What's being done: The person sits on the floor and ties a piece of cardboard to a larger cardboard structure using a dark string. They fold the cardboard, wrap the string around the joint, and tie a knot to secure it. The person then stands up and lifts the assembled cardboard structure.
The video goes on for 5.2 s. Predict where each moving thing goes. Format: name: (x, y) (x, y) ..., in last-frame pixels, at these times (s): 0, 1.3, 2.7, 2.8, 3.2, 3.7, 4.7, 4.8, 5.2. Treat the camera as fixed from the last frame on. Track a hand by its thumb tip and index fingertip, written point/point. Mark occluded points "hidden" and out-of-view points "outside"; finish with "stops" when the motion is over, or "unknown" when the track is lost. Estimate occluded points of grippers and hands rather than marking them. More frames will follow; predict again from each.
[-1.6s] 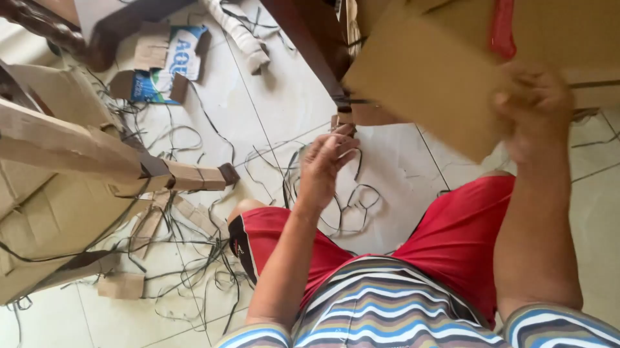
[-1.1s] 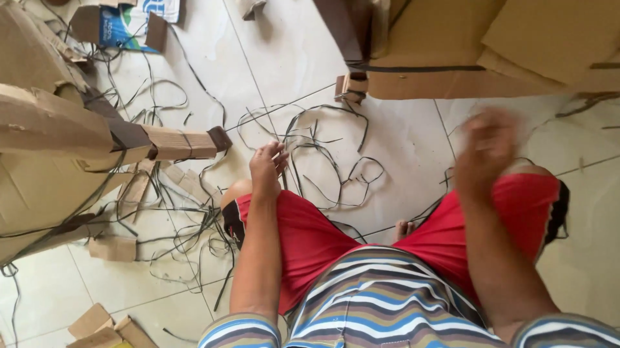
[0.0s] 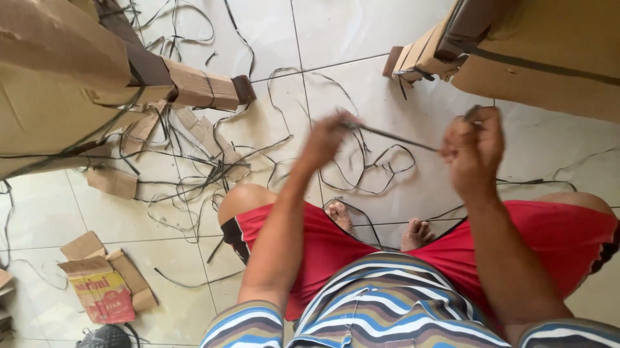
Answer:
dark string: (397, 138) outside hidden hidden outside (550, 172) outside outside outside
left hand: (345, 135)/(358, 125) (470, 70)/(479, 40) unknown
right hand: (460, 121)/(465, 122) (581, 70)/(578, 87) unknown

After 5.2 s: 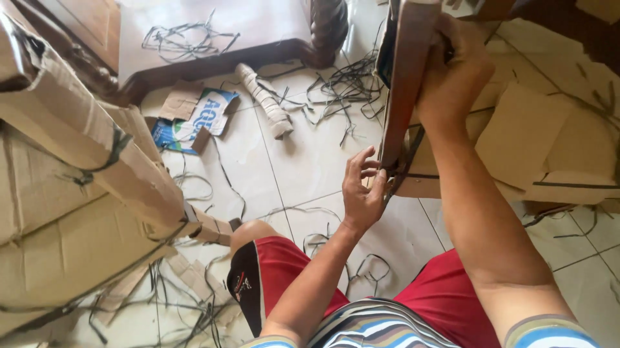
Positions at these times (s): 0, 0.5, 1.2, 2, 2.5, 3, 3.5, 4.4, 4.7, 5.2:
plain brown corrugated cardboard piece: (520, 133) (520, 133) (520, 133) (520, 133) (520, 133) (516, 139) (486, 166) (421, 225) (418, 233) (412, 244)
folded cardboard with green and blue print: hidden hidden hidden hidden hidden (486, 176) (470, 175) (435, 171) (436, 180) (432, 185)
dark string: (415, 145) (415, 148) (415, 146) (363, 66) (367, 111) (433, 76) stops
left hand: (381, 171)/(372, 149) (384, 159)/(376, 132) (373, 149)/(370, 126) (305, 103)/(315, 100) (307, 160)/(316, 159) (321, 175)/(321, 166) (420, 207)/(415, 175) (415, 186)/(419, 179) (407, 190)/(413, 191) (408, 199)/(413, 196)
right hand: (441, 38)/(421, 25) (457, 32)/(463, 54) (409, 59)/(410, 57) (453, 104)/(446, 99) (433, 180)/(425, 183) (519, 181)/(519, 162) unknown

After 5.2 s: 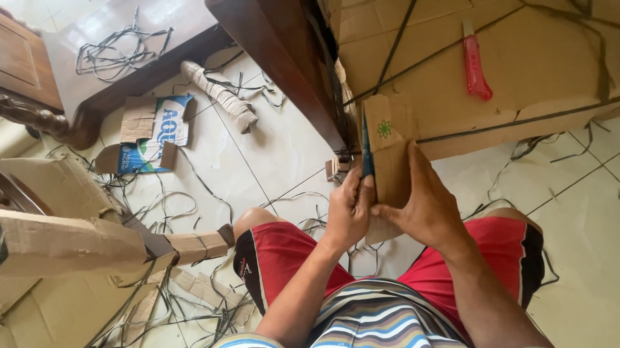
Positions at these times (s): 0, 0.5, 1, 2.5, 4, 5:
plain brown corrugated cardboard piece: (382, 228) (371, 177) (364, 145) (322, 218) stops
folded cardboard with green and blue print: (389, 159) (406, 144) (415, 153) (338, 190) (280, 36) (278, 44)
left hand: (367, 181)/(374, 176) (363, 189)/(368, 170) (356, 185)/(367, 163) (285, 164)/(297, 181) (307, 28)/(233, 18) (311, 63)/(218, 58)
right hand: (371, 204)/(414, 141) (423, 192)/(423, 141) (436, 219)/(460, 143) (364, 178)/(369, 193) (334, 87)/(332, 46) (326, 132)/(337, 98)

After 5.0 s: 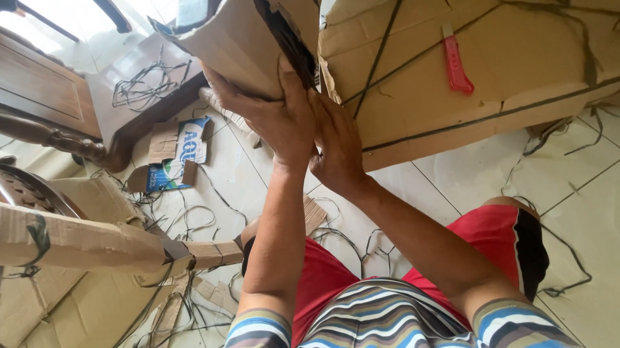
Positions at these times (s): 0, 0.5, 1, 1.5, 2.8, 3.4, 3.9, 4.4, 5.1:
folded cardboard with green and blue print: (257, 53) (261, 58) (265, 59) (282, 84) (227, 85) (209, 87) (209, 78) (185, 66) (217, 95)
dark string: (295, 48) (295, 48) (295, 48) (295, 48) (295, 48) (295, 48) (250, 50) (256, 42) (335, 73)
left hand: (284, 65)/(206, 67) (292, 74)/(208, 79) (286, 69)/(249, 84) (289, 73)/(236, 75) (282, 85)/(229, 58) (242, 71)/(224, 48) (226, 85)/(239, 100) (282, 98)/(248, 63) (238, 87)/(241, 85)
right hand: (312, 129)/(315, 95) (321, 135)/(327, 102) (336, 113)/(340, 77) (333, 102)/(328, 83) (288, 102)/(316, 53) (277, 99)/(285, 73) (281, 97)/(289, 86) (276, 99)/(296, 66) (328, 74)/(334, 85)

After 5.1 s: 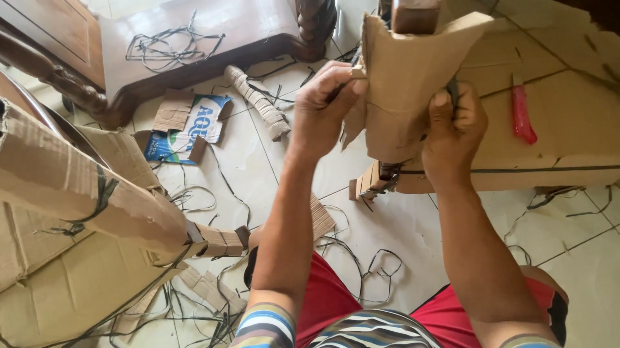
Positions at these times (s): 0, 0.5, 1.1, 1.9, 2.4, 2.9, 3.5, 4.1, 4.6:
folded cardboard with green and blue print: (405, 87) (414, 84) (421, 77) (438, 72) (440, 84) (436, 60) stops
dark string: (452, 92) (451, 91) (451, 89) (425, 100) (414, 107) (402, 116) (412, 103) (406, 103) (406, 119)
left hand: (364, 80)/(365, 79) (363, 80)/(359, 71) (368, 88)/(372, 81) (412, 102)/(371, 85) (400, 113)/(381, 123) (391, 132)/(398, 141) (393, 112)/(411, 108) (415, 133)/(417, 139) (392, 116)/(401, 115)
right hand: (443, 91)/(436, 103) (439, 93)/(433, 103) (439, 90)/(431, 101) (387, 169)/(380, 166) (367, 179)/(356, 186) (377, 183)/(370, 186) (403, 111)/(411, 95) (410, 102)/(401, 120) (423, 148)/(413, 166)

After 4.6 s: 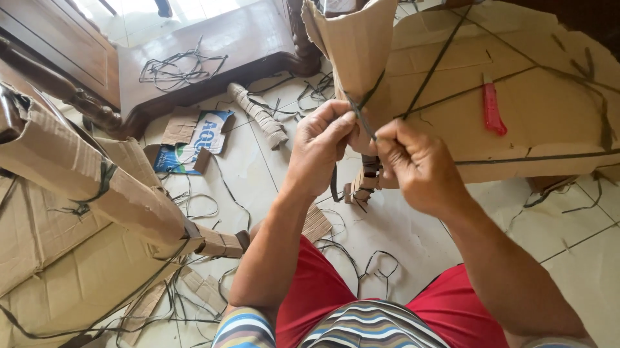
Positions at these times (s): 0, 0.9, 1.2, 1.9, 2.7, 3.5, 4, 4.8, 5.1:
folded cardboard with green and blue print: (356, 60) (356, 58) (359, 55) (359, 55) (363, 78) (360, 91) (367, 96) (357, 90) (360, 91)
dark string: (358, 111) (358, 100) (359, 99) (371, 96) (360, 93) (362, 90) (364, 92) (352, 91) (352, 96)
left hand: (352, 111)/(361, 110) (343, 101)/(349, 97) (350, 107)/(347, 102) (359, 109)/(356, 101) (341, 107)/(336, 96) (348, 109)/(342, 95) (363, 106)/(344, 85) (334, 95)/(339, 98) (330, 86)/(336, 92)
right hand: (380, 137)/(373, 154) (385, 113)/(371, 103) (379, 100)/(363, 116) (403, 79)/(390, 88) (378, 99)/(373, 68) (375, 97)/(373, 61) (375, 95)/(382, 77) (356, 99)/(386, 92) (360, 113)/(388, 82)

